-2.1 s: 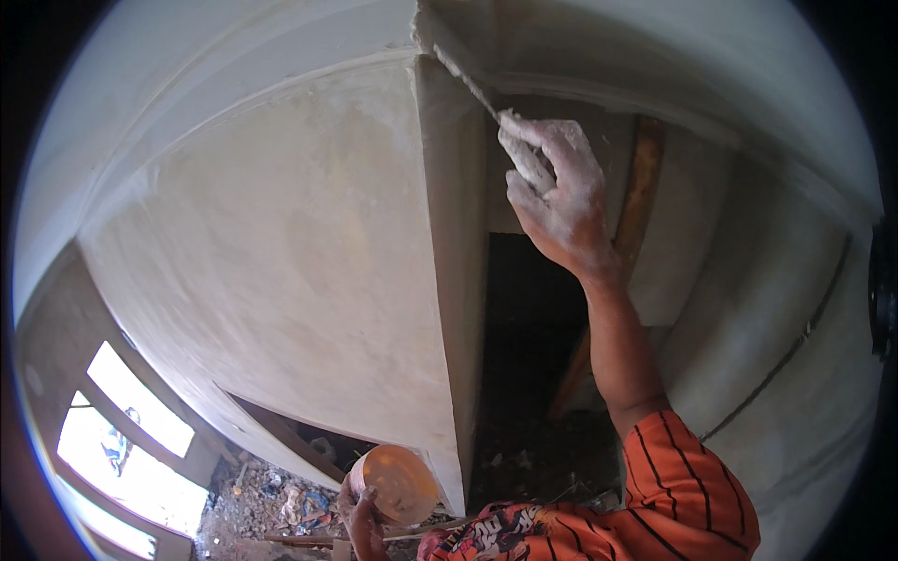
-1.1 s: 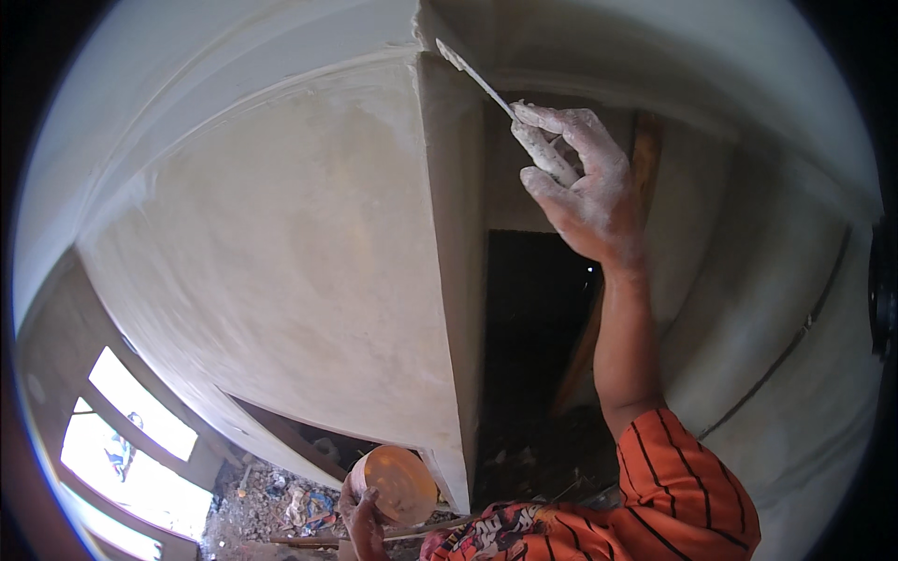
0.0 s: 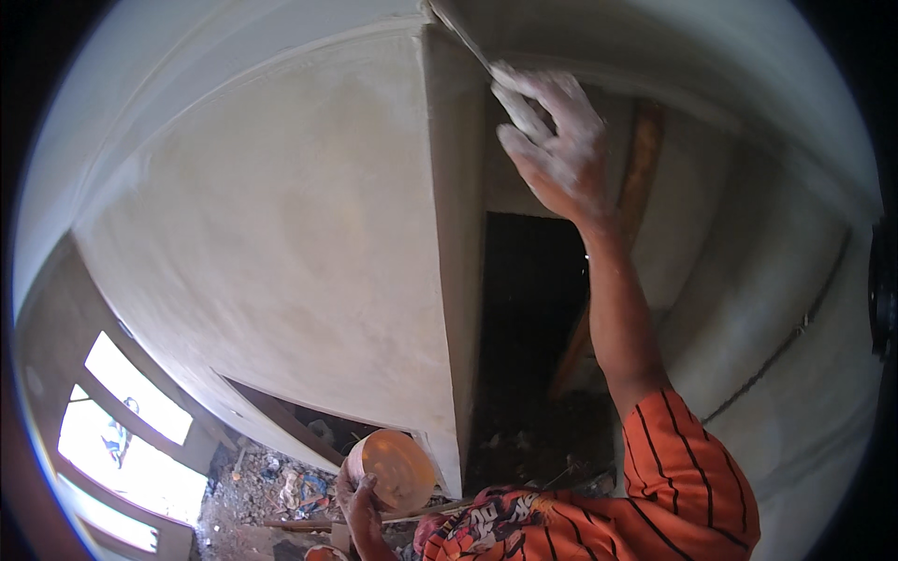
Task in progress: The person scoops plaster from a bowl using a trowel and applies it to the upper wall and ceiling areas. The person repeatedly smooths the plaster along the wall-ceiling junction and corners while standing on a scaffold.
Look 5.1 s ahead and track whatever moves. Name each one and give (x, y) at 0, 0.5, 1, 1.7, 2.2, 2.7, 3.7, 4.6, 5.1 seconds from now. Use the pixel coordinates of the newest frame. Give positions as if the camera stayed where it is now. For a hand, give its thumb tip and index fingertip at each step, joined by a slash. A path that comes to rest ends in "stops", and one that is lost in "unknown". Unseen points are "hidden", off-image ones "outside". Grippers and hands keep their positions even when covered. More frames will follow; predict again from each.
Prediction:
orange plastic bowl: (391, 471) (387, 474) (386, 475) (390, 472) (375, 473) (293, 495) (372, 515) outside outside
small plaster-covered trowel: (490, 72) (484, 70) (458, 61) (485, 65) (478, 188) (355, 482) hidden hidden outside
left hand: (371, 481)/(356, 457) (368, 481)/(353, 458) (367, 484)/(351, 461) (371, 483)/(353, 459) (348, 493)/(331, 471) (285, 522)/(258, 495) (410, 543)/(356, 545) outside outside
right hand: (520, 122)/(506, 76) (490, 105)/(494, 77) (485, 99)/(486, 73) (491, 101)/(488, 74) (466, 238)/(475, 191) (388, 483)/(363, 473) outside (284, 105)/(395, 94) (268, 107)/(381, 78)

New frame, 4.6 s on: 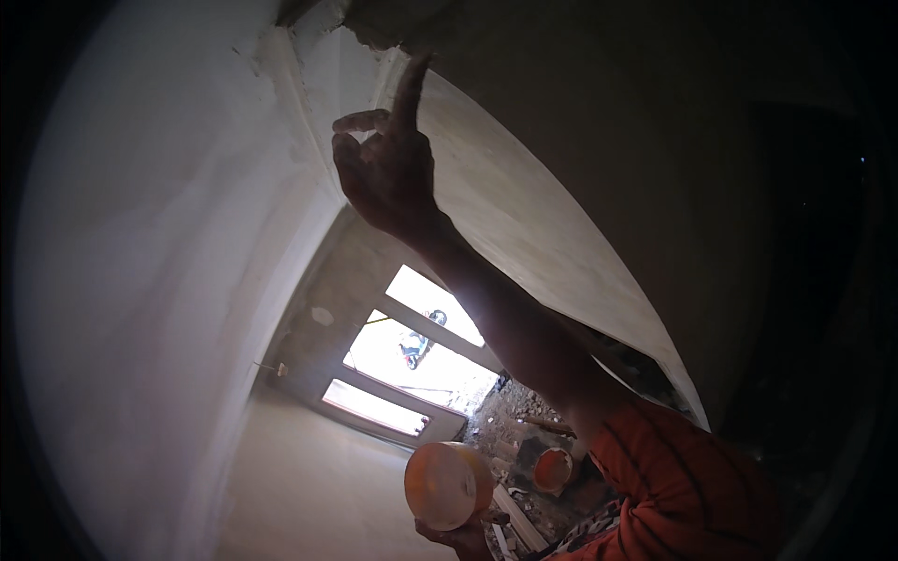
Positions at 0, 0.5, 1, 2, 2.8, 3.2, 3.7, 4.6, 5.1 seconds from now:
orange plastic bowl: (448, 485) (449, 481) (457, 471) (457, 472) (464, 466) (462, 465) (459, 471) (473, 459) (497, 433)
left hand: (444, 517)/(426, 489) (439, 511)/(429, 483) (432, 500)/(435, 474) (432, 505)/(432, 473) (493, 482)/(435, 482) (492, 484)/(436, 477) (440, 496)/(440, 474) (445, 488)/(447, 456) (445, 455)/(453, 436)
right hand: (347, 146)/(435, 60) (347, 147)/(413, 58) (356, 154)/(393, 59) (360, 133)/(401, 48) (368, 128)/(400, 35) (346, 151)/(357, 56) (285, 145)/(331, 37) (298, 168)/(280, 69) (550, 422)/(533, 411)

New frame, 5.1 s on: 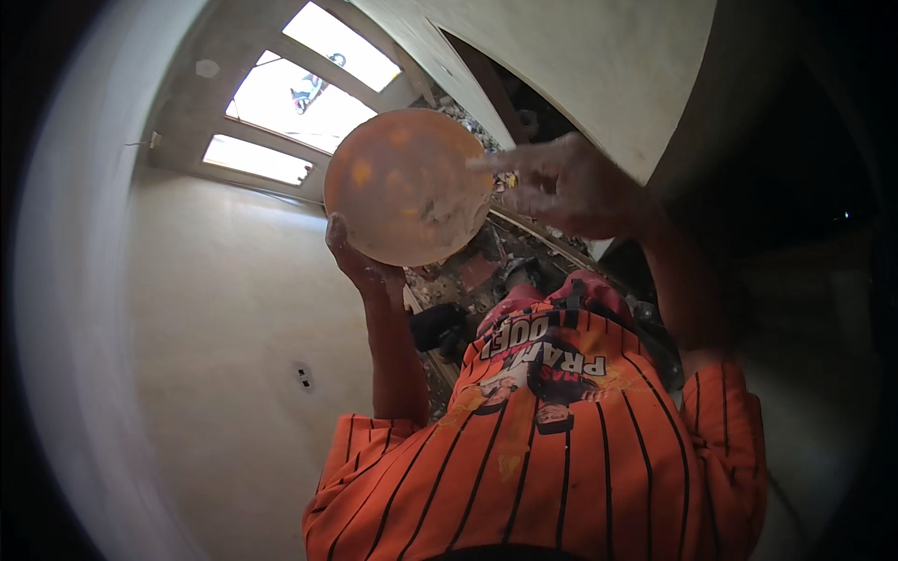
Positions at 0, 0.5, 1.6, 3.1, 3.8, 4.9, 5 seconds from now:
orange plastic bowl: (408, 187) (405, 190) (368, 182) (390, 193) (397, 192) (406, 191) (406, 193)
left hand: (332, 217)/(343, 186) (336, 204)/(346, 175) (306, 213)/(326, 184) (340, 223)/(352, 195) (335, 215)/(353, 191) (343, 210)/(363, 191) (344, 219)/(363, 195)
right hand: (508, 191)/(479, 165) (493, 249)/(470, 207) unknown

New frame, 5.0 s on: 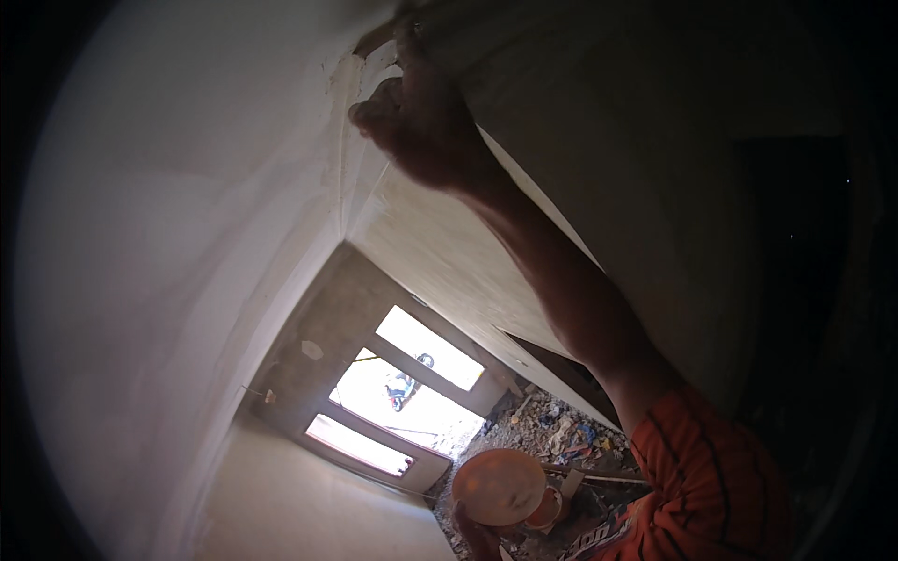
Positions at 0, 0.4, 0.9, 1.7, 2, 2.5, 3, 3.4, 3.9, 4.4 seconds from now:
orange plastic bowl: (498, 485) (503, 488) (506, 489) (511, 484) stops
left hand: (457, 504)/(469, 490) (461, 505)/(471, 490) (468, 506)/(475, 491) (472, 501)/(479, 484) (473, 499)/(481, 482) (473, 501)/(480, 484) (476, 502)/(484, 485) (475, 495)/(484, 479) (473, 493)/(482, 477) (477, 501)/(479, 483)
right hand: (361, 120)/(403, 33) (349, 161)/(381, 55) (388, 138)/(396, 48) (435, 121)/(436, 35) (403, 124)/(425, 33) (392, 144)/(421, 35) (443, 117)/(425, 36) (452, 98)/(416, 28) (481, 67)/(474, 7) (412, 107)/(462, 25)

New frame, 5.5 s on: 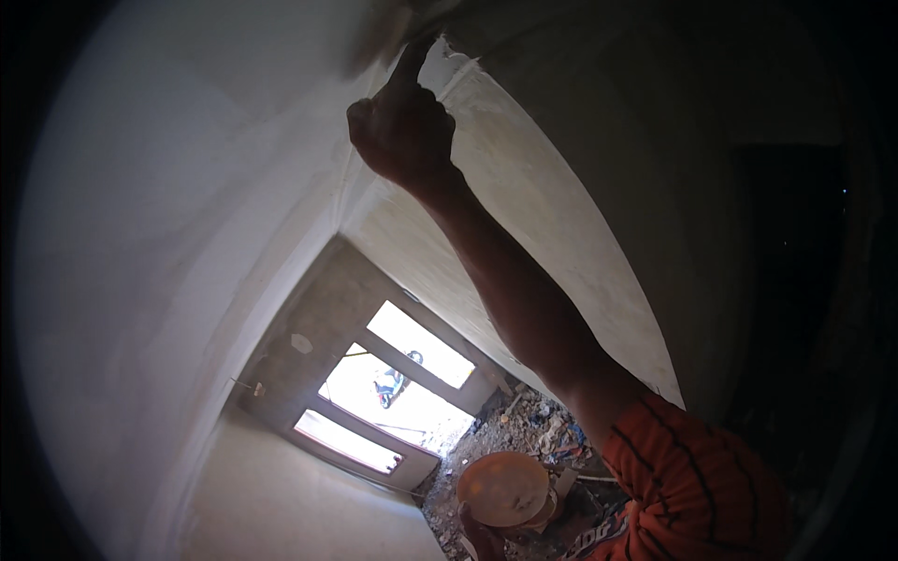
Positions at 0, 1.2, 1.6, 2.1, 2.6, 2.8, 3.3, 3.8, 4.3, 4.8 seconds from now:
orange plastic bowl: (504, 488) (452, 460) (462, 451) (467, 446) (469, 456) (463, 456) (443, 463) (462, 462) (463, 476) (455, 468)
small plaster-covered trowel: hidden hidden hidden (417, 458) (419, 474) (416, 479) (416, 500) (418, 487) (418, 501) (425, 503)
left hand: (465, 504)/(470, 486) (408, 472)/(417, 459) (420, 466)/(420, 455) (428, 455)/(422, 446) (427, 466)/(423, 455) (424, 469)/(417, 459) (411, 480)/(401, 471) (442, 476)/(414, 462) (439, 487)/(417, 479) (428, 480)/(406, 480)
right hand: (373, 113)/(433, 43) (524, 515)/(524, 506) (546, 473)/(519, 445) (542, 463)/(517, 439) (541, 477)/(521, 465) (535, 481)/(512, 469) (540, 499)/(505, 476) (524, 500)/(504, 481) (514, 519)/(502, 505) (436, 328)/(435, 262)

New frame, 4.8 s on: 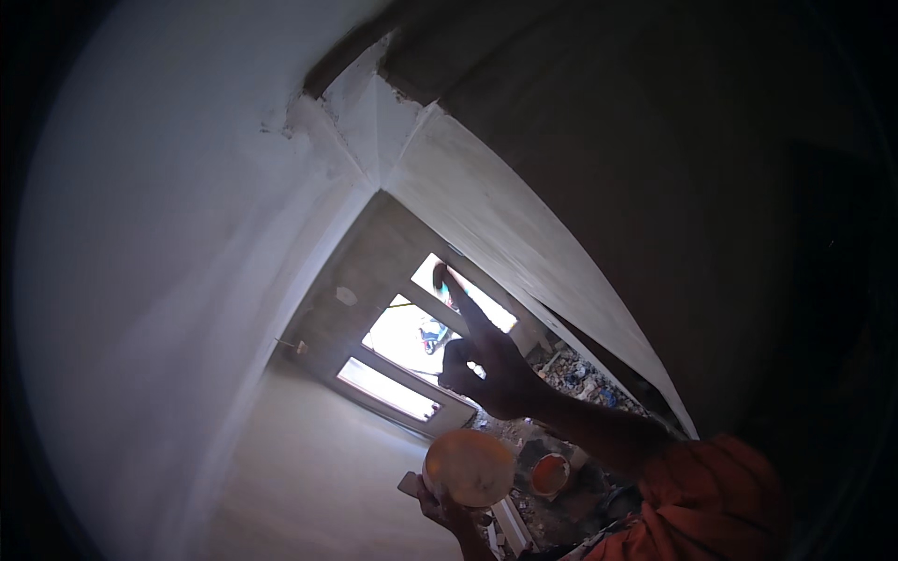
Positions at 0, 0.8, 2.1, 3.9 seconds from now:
orange plastic bowl: (469, 468) (447, 486) (458, 478) (434, 494)
small plaster-covered trowel: (435, 501) (424, 522) (443, 517) (456, 530)
left hand: (439, 483)/(421, 473) (418, 501)/(399, 498) (424, 498)/(424, 489) (405, 520)/(415, 502)
right hand: (442, 376)/(447, 287) (303, 140)/(397, 46) (346, 165)/(389, 66) (349, 296)/(336, 239)

